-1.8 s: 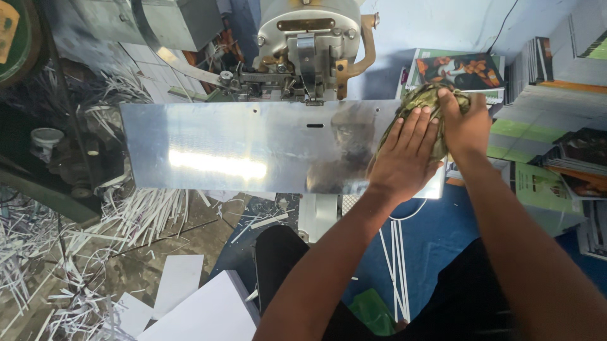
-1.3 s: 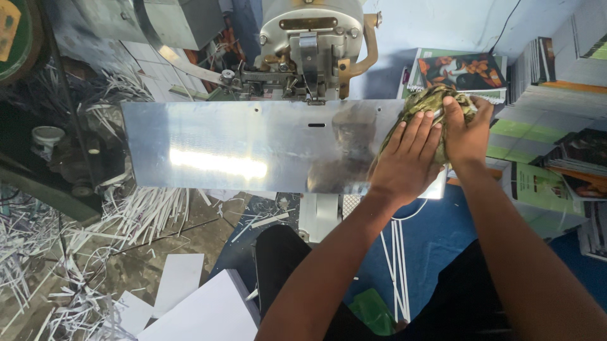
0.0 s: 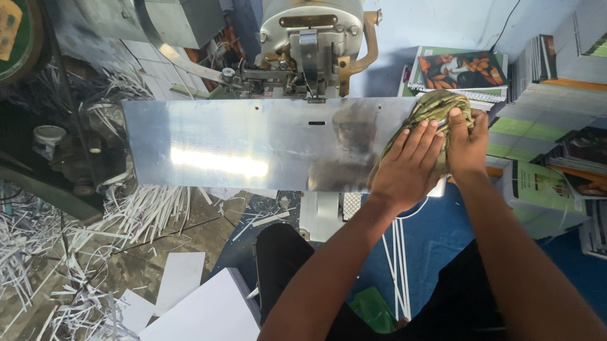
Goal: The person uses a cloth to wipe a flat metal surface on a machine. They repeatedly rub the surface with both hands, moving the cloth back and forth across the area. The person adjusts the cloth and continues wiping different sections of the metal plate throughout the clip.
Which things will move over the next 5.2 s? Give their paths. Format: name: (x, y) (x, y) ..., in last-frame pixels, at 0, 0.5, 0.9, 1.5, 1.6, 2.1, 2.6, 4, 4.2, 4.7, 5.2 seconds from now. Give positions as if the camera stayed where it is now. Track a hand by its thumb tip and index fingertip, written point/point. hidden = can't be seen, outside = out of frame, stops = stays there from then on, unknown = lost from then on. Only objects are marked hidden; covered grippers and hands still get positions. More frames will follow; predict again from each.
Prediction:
olive green cloth: (430, 125) (432, 129) (432, 136) (433, 144) (432, 147) (431, 153) (430, 158) (432, 162) (424, 161) (414, 157) (407, 157)
left hand: (443, 174)/(440, 132) (443, 177)/(440, 138) (441, 179)/(439, 145) (437, 189)/(436, 155) (437, 190)/(436, 158) (432, 196)/(434, 164) (426, 203)/(433, 170) (418, 191)/(421, 169) (403, 172)/(405, 155) (396, 164)/(394, 144) (373, 160)/(375, 139)
right hand: (456, 112)/(460, 114) (456, 117)/(459, 120) (456, 127)/(458, 129) (453, 138)/(456, 140) (454, 140)/(455, 142) (450, 148)/(451, 150) (450, 152)/(452, 155) (444, 162)/(458, 164) (439, 153)/(450, 144) (419, 164)/(435, 138) (392, 162)/(404, 140)

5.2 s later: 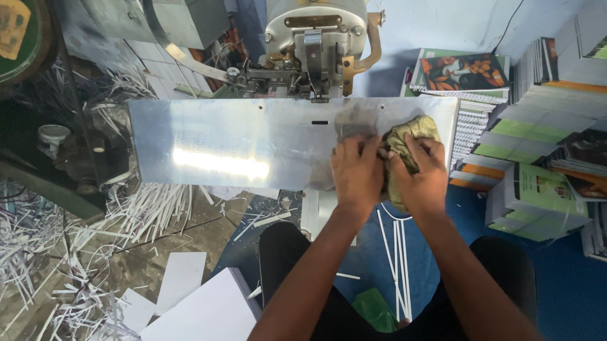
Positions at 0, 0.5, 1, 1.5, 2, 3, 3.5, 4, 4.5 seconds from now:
olive green cloth: (410, 154) (372, 156) (364, 158) (353, 158) (331, 154) (308, 152) (303, 155) stops
left hand: (377, 157)/(378, 136) (385, 162)/(387, 139) (395, 165)/(389, 130) (372, 162)/(374, 129) (353, 154)/(345, 125) (329, 146)/(316, 123) (315, 152)/(319, 123) (315, 152)/(311, 123) (317, 154)/(310, 123)
right hand: (395, 159)/(407, 137) (389, 153)/(398, 131) (404, 147)/(393, 131) (384, 149)/(383, 126) (357, 143)/(355, 124) (337, 144)/(330, 121) (327, 149)/(320, 134) stops

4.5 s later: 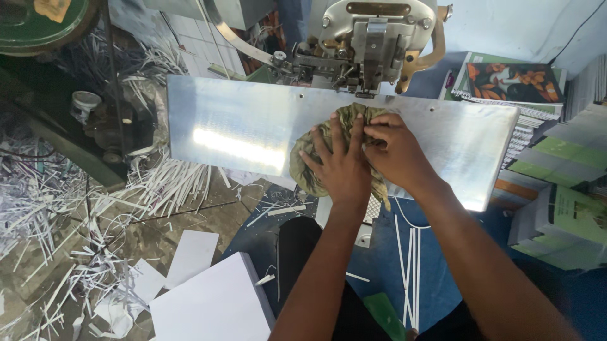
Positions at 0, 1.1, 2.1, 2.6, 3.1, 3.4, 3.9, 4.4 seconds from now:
olive green cloth: (341, 152) (319, 143) (291, 132) (280, 128) (271, 125) (266, 123) (260, 121) (254, 118)
left hand: (359, 150)/(359, 117) (342, 131)/(339, 109) (312, 120)/(305, 98) (301, 115)/(293, 94) (292, 113)/(282, 91) (286, 111)/(277, 90) (280, 108)/(269, 87) (274, 105)/(264, 86)
right hand: (370, 148)/(364, 130) (402, 109)/(411, 98) stops

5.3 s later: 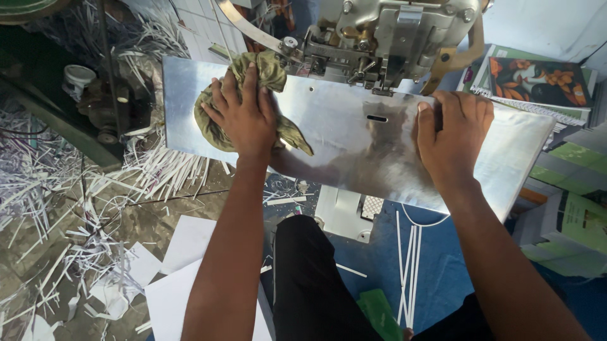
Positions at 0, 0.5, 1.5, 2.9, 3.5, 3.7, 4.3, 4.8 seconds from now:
olive green cloth: (244, 104) (237, 103) (224, 98) (188, 90) (183, 85) (180, 81) (192, 77) (197, 71)
left hand: (264, 89)/(252, 66) (256, 88)/(243, 65) (242, 81)/(226, 61) (202, 64)/(189, 48) (198, 54)/(195, 54) (206, 54)/(202, 56) (233, 59)/(224, 66) (240, 65)/(237, 58)
right hand: (427, 110)/(436, 101) (427, 111)/(436, 100) (427, 112)/(437, 102) (430, 113)/(444, 109) (432, 113)/(448, 107) stops

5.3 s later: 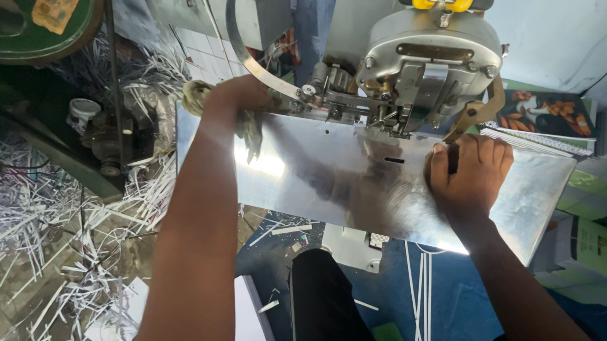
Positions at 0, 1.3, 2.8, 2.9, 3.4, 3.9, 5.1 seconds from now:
olive green cloth: (228, 106) (243, 115) (254, 132) (254, 133) (275, 157) (295, 170) (419, 187)
left hand: (273, 103)/(267, 97) (290, 104)/(279, 96) (295, 121)/(288, 111) (296, 122)/(290, 113) (312, 145)/(305, 137) (332, 162)/(326, 154) (427, 159)/(427, 151)
right hand: (438, 150)/(457, 146) (436, 150)/(453, 143) (438, 153)/(454, 142) (438, 154)/(454, 142) (438, 154)/(452, 142) (438, 153)/(451, 140) (449, 162)/(446, 150)

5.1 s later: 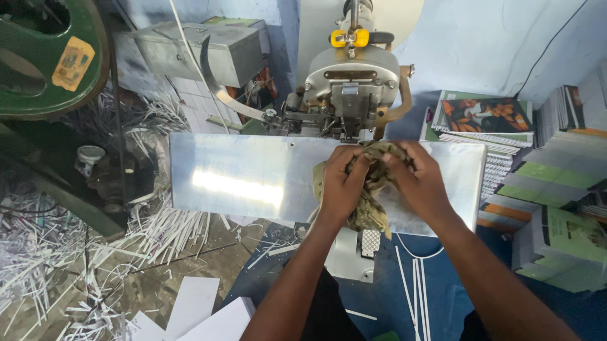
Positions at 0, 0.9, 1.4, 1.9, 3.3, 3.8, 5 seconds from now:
olive green cloth: (365, 182) (423, 136) (403, 150) (402, 151) (404, 152) stops
left hand: (366, 156)/(367, 150) (368, 165)/(364, 152) (366, 165)/(362, 155) (368, 165)/(363, 155) (384, 168)/(380, 161) stops
right hand: (386, 157)/(385, 149) (482, 62)/(476, 78) (416, 92)/(412, 89) (408, 81)/(409, 83) (399, 65)/(393, 68) (398, 63)/(384, 76) (404, 68)/(406, 66)

